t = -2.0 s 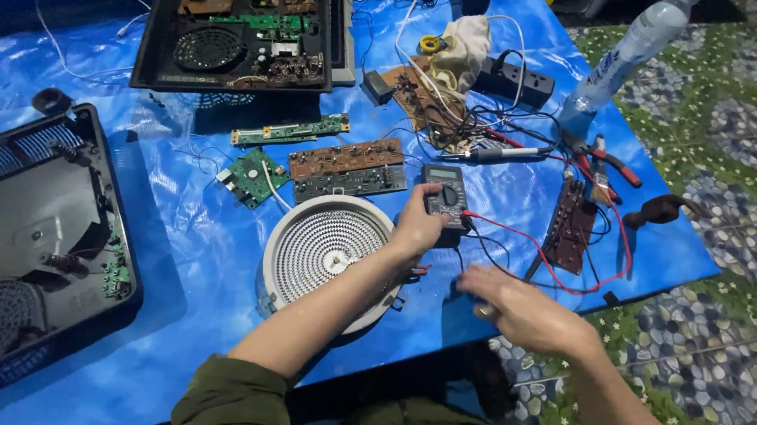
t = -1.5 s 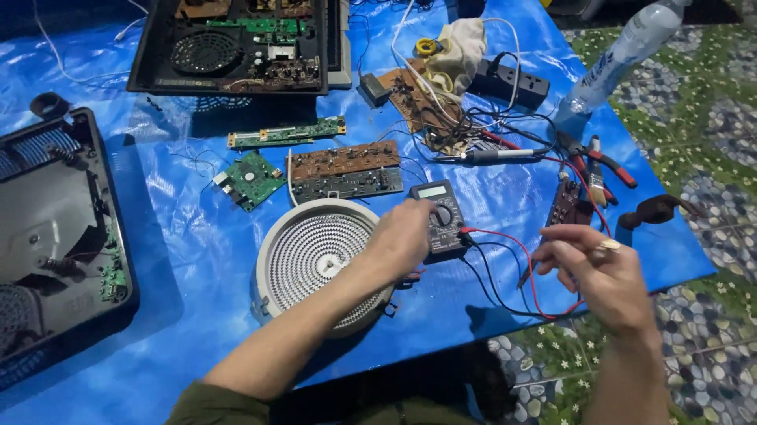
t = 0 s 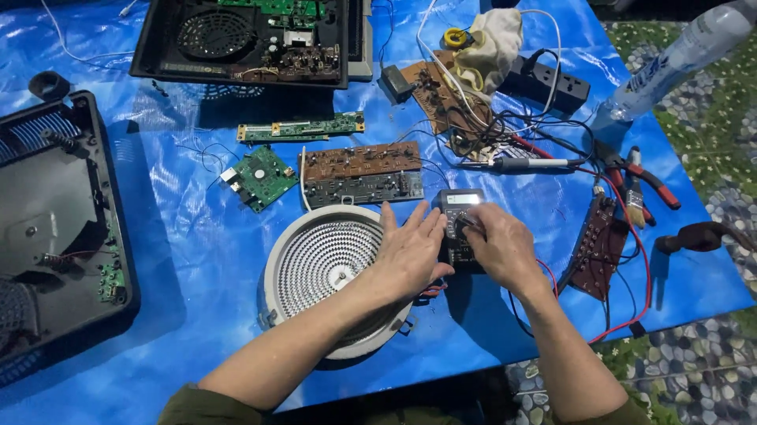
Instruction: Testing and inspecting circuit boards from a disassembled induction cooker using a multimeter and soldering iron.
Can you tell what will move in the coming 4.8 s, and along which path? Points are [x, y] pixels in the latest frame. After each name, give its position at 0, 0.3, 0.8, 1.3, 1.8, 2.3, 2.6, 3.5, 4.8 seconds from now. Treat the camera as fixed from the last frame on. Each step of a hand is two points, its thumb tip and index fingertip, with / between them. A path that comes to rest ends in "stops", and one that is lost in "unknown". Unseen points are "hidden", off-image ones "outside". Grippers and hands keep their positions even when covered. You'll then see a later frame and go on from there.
round white heating element: [341, 279] [341, 279] [342, 281] [342, 278] [360, 294] stops
left hand: [452, 272]/[443, 218] [423, 235]/[414, 189] [315, 222]/[314, 208] [309, 222]/[314, 212] [320, 241]/[313, 241] [330, 242]/[325, 224] [325, 243]/[322, 226] [327, 232]/[318, 220] [328, 231]/[318, 220]
right hand: [468, 231]/[468, 221] [488, 212]/[492, 202] [522, 169]/[523, 174] [526, 158]/[521, 171] [528, 152]/[526, 162] [538, 146]/[530, 165] [542, 146]/[533, 160] [447, 226]/[485, 193] [470, 229]/[479, 235]

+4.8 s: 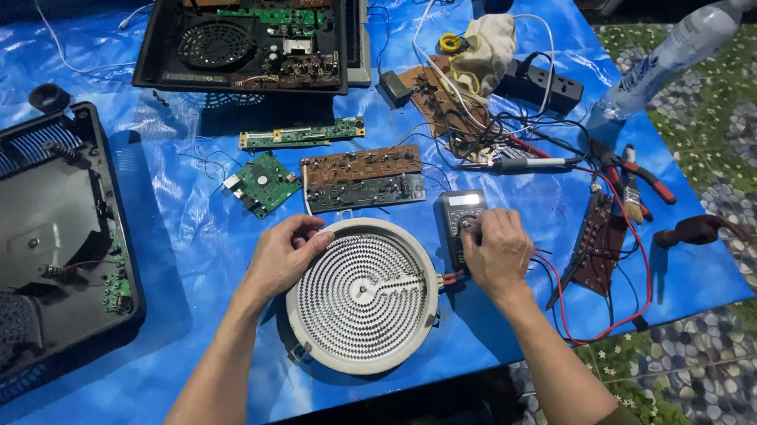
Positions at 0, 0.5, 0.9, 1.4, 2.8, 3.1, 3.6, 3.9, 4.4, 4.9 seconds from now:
metal tweezers: hidden hidden hidden hidden [430, 174] [428, 173] [413, 170] stops
left hand: [332, 236]/[321, 225] [333, 235]/[322, 226] [333, 236]/[322, 225] [333, 235]/[329, 230] [325, 215]/[317, 203] [328, 216]/[318, 198] [329, 208]/[318, 181] [328, 209]/[322, 183] [328, 211]/[327, 191] [293, 190]/[289, 178]
right hand: [472, 229]/[480, 236] [478, 227]/[482, 239] [477, 226]/[483, 233] [484, 199]/[496, 213] [425, 161]/[417, 171] [422, 161]/[415, 170] [402, 175]/[400, 158] stops

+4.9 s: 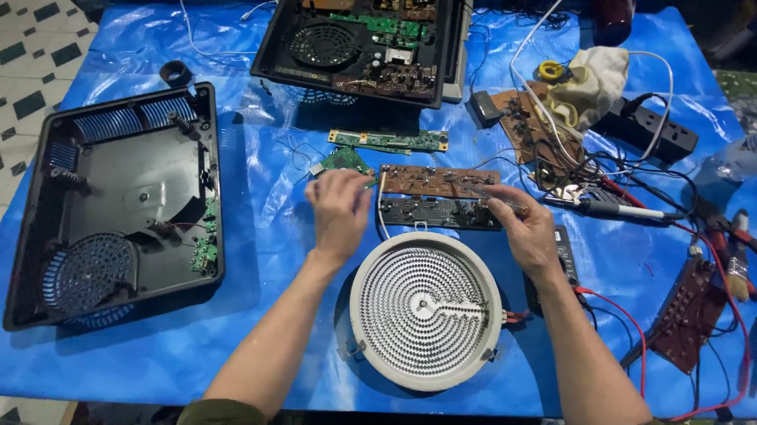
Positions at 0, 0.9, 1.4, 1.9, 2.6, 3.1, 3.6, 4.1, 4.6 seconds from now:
metal tweezers: [497, 198] [495, 196] [496, 196] [517, 190] [508, 192] [529, 198] [529, 199] [516, 201] [510, 203]
left hand: [374, 193]/[372, 182] [366, 194]/[358, 171] [371, 194]/[366, 186] [381, 196]/[388, 176] [392, 204]/[392, 192] [393, 206]/[390, 192] [392, 212]/[390, 200] stops
right hand: [488, 199]/[484, 184] [491, 197]/[488, 183] [491, 197]/[488, 184] [523, 185]/[516, 178] [506, 192]/[499, 180] [555, 177]/[530, 187] [527, 183]/[516, 196] [511, 192]/[507, 199] [507, 196]/[504, 200]

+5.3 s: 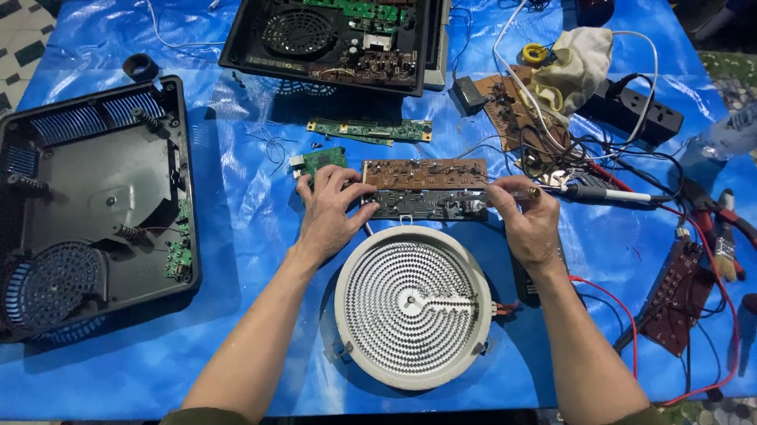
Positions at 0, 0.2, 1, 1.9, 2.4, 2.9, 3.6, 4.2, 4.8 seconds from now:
right hand: [489, 185]/[487, 189] [490, 184]/[486, 188] [490, 180]/[489, 178] [498, 174]/[494, 174] [498, 175]/[493, 175] [499, 174]/[495, 177] [497, 174]/[494, 178] [488, 184]/[487, 180] [489, 185]/[487, 181]

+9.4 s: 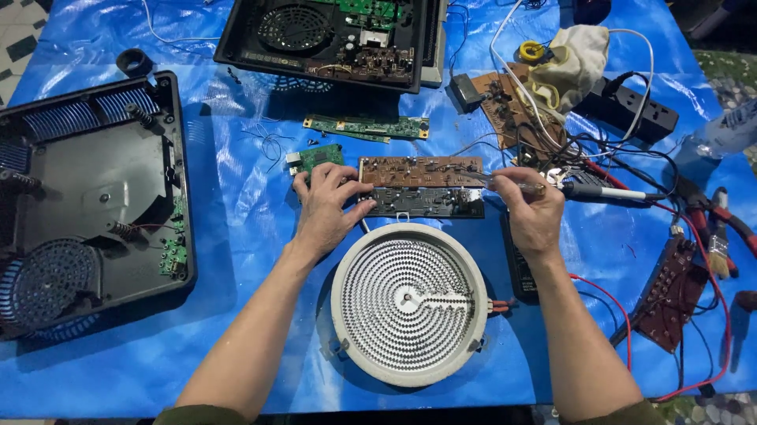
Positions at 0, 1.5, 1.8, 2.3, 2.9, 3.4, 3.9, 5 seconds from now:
right hand: [493, 177]/[490, 174] [481, 183]/[481, 181] [478, 185]/[478, 183] [488, 180]/[486, 178] [496, 173]/[492, 174] [489, 176]/[487, 175] [483, 183]/[483, 178] [490, 178]/[487, 177]

